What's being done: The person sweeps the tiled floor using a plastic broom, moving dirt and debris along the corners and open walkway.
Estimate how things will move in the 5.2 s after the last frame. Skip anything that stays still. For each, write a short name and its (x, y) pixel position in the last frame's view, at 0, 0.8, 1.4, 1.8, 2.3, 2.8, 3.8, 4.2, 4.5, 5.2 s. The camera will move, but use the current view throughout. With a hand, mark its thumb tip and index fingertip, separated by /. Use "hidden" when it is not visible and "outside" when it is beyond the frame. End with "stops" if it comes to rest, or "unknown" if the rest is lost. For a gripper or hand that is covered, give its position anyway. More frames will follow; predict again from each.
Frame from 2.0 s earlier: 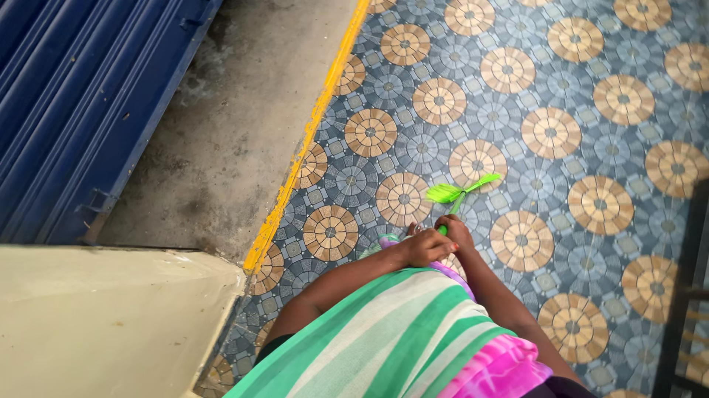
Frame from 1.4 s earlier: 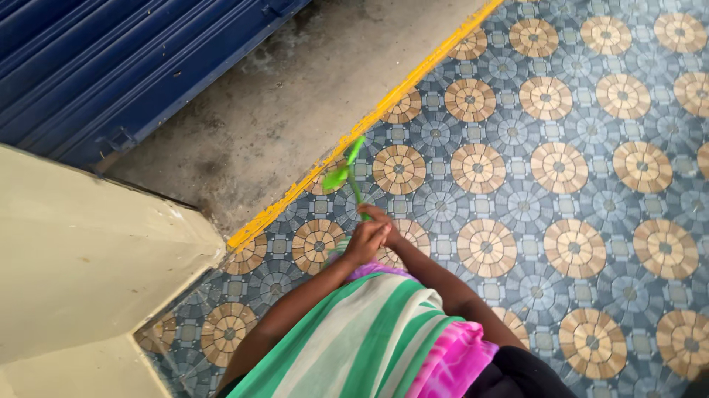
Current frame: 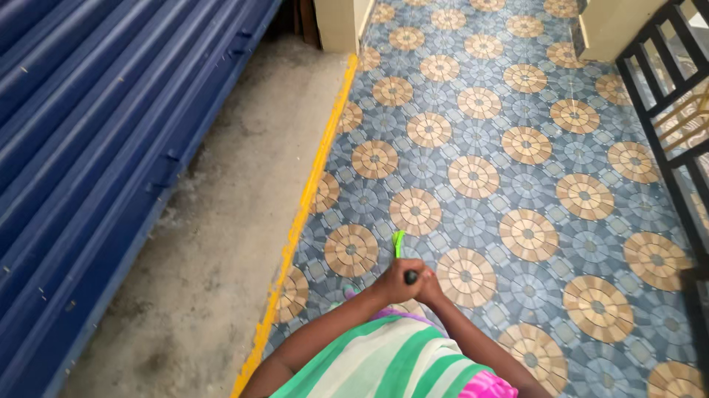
green plastic broom: (399, 251) (324, 206) (451, 331) (433, 374) outside (342, 385) outside outside outside outside
left hand: (425, 277)/(419, 277) (314, 224)/(310, 227) (406, 336)/(403, 334) (442, 384)/(448, 384) (360, 375)/(350, 377) (281, 391)/(271, 396) outside outside outside outside
right hand: (399, 278)/(402, 272) (301, 235)/(305, 229) (396, 323)/(404, 311) outside/(425, 389) (366, 390)/(367, 375) (286, 381)/(285, 366) outside outside outside outside

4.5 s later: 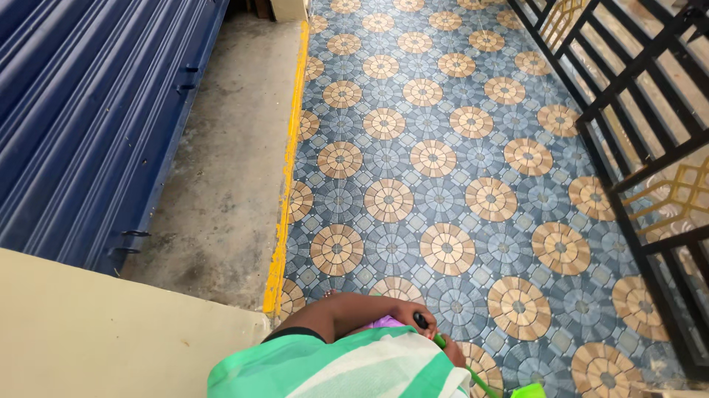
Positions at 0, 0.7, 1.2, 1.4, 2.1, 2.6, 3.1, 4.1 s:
green plastic broom: (480, 381) (371, 263) (258, 250) (295, 250) (461, 351) (417, 355) (279, 308) (390, 292)
left hand: (433, 345)/(435, 344) (341, 266)/(336, 262) (325, 291)/(317, 284) (348, 304)/(340, 291) (405, 374)/(404, 364) (376, 307)/(368, 308) (333, 316)/(323, 315) outside
right hand: (426, 336)/(437, 332) (334, 265)/(334, 254) (292, 276)/(291, 265) (322, 281)/(321, 269) (423, 346)/(427, 342) (366, 322)/(373, 315) (295, 316)/(292, 303) (386, 346)/(396, 332)

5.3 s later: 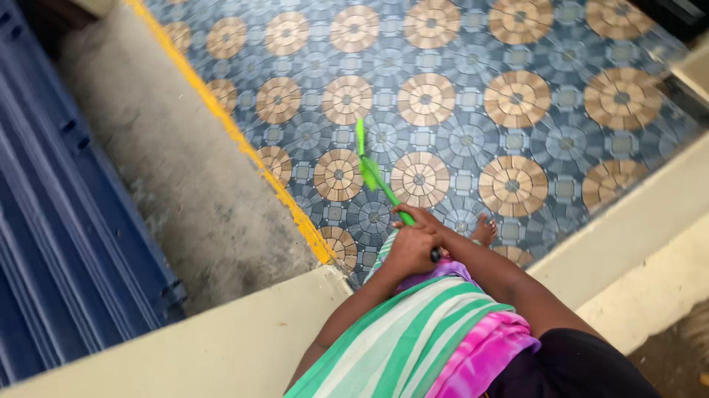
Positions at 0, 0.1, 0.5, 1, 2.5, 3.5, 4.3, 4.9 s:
green plastic broom: (381, 185) (369, 188) (377, 218) (455, 140) (324, 261) (526, 95) (569, 139) (383, 98)
left hand: (442, 257)/(436, 248) (453, 253)/(448, 244) (487, 215)/(475, 207) (492, 210)/(481, 212) (403, 251)/(391, 254) (542, 170)/(527, 164) (539, 186)/(532, 180) (423, 149)/(410, 151)
right hand: (395, 227)/(393, 213) (401, 230)/(397, 215) (442, 210)/(426, 205) (450, 182)/(442, 173) (376, 266)/(361, 262) (513, 153)/(507, 141) (521, 169)/(532, 139) (396, 145)/(380, 129)

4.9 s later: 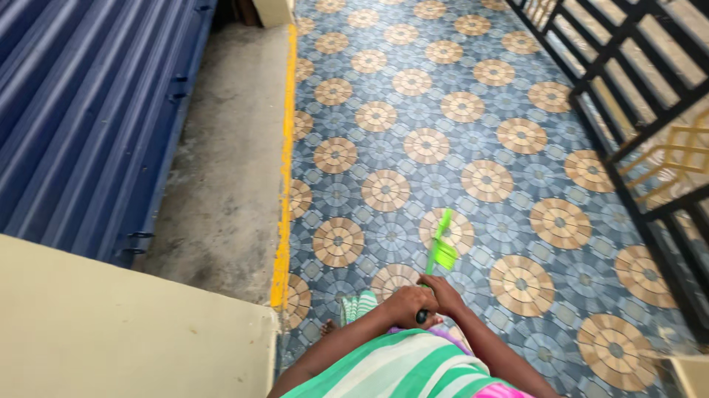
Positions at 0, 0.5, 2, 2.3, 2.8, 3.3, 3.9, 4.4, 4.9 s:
green plastic broom: (433, 254) (323, 217) (434, 162) (377, 130) (322, 131) (350, 117) (402, 150) (417, 123) (321, 100)
left hand: (438, 323)/(426, 316) (333, 250)/(322, 253) (408, 158)/(398, 162) (393, 146)/(383, 149) (381, 150)/(374, 152) (378, 158)/(374, 158) (373, 133)/(375, 138) (375, 106)/(374, 109) (362, 99)/(350, 106)
right hand: (418, 299)/(414, 275) (319, 261)/(316, 250) (401, 172)/(400, 167) (372, 158)/(368, 154) (356, 136)/(337, 136) (358, 142)/(359, 135) (372, 149)/(380, 149) (379, 129)/(381, 125) (332, 127)/(330, 125)

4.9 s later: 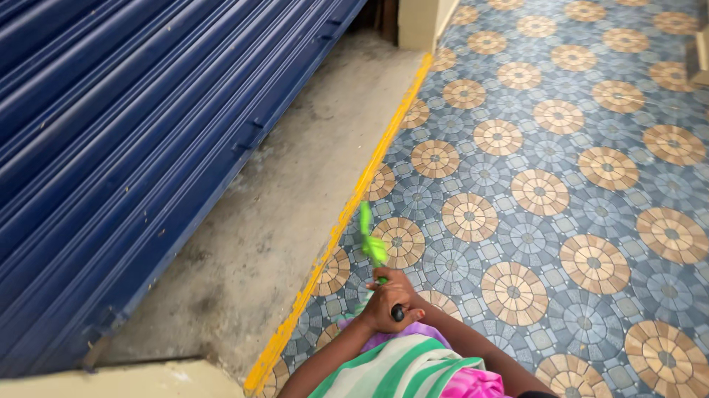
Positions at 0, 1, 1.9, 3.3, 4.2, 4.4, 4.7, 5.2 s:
green plastic broom: (374, 256) (440, 199) (478, 225) (477, 203) (449, 149) (406, 120) (398, 106) (506, 112)
left hand: (422, 314)/(400, 312) (428, 285)/(420, 269) (433, 248)/(422, 238) (447, 185)/(445, 184) (431, 153)/(424, 151) (423, 133)/(418, 129) (429, 128)/(420, 125) (498, 136)/(487, 130)
right hand: (377, 286)/(377, 277) (426, 242)/(434, 231) (452, 235)/(450, 235) (445, 201)/(454, 197) (424, 169)/(428, 166) (409, 144)/(412, 146) (399, 129)/(401, 128) (475, 141)/(481, 140)

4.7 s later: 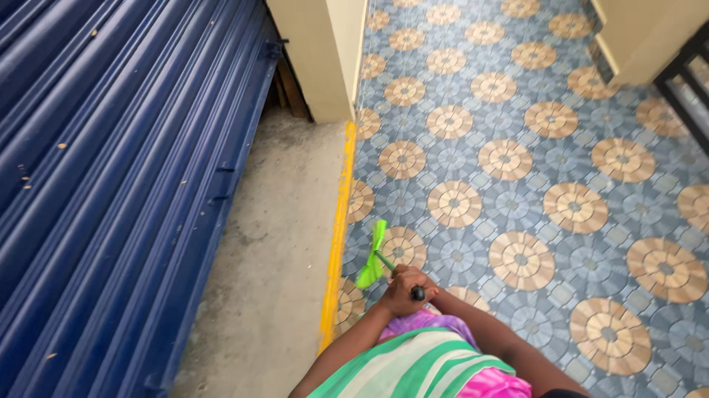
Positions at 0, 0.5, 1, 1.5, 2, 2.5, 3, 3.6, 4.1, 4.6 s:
green plastic broom: (383, 260) (503, 220) (601, 307) (516, 232) (387, 180) (375, 161) (456, 136) (537, 199) (458, 127) (370, 113)
left hand: (438, 292)/(425, 289) (518, 270)/(500, 263) (557, 302)/(552, 301) (483, 257)/(478, 256) (401, 222)/(394, 223) (417, 173)/(406, 177) (475, 161)/(467, 161) (485, 176)/(486, 178) (445, 140)/(438, 141) (396, 125)/(389, 128)
right hand: (393, 282)/(393, 277) (477, 254)/(482, 248) (542, 294)/(545, 294) (471, 251)/(477, 244) (380, 221)/(379, 215) (385, 187)/(383, 184) (452, 169)/(452, 167) (486, 197)/(484, 195) (435, 160)/(433, 155) (373, 143)/(369, 135)

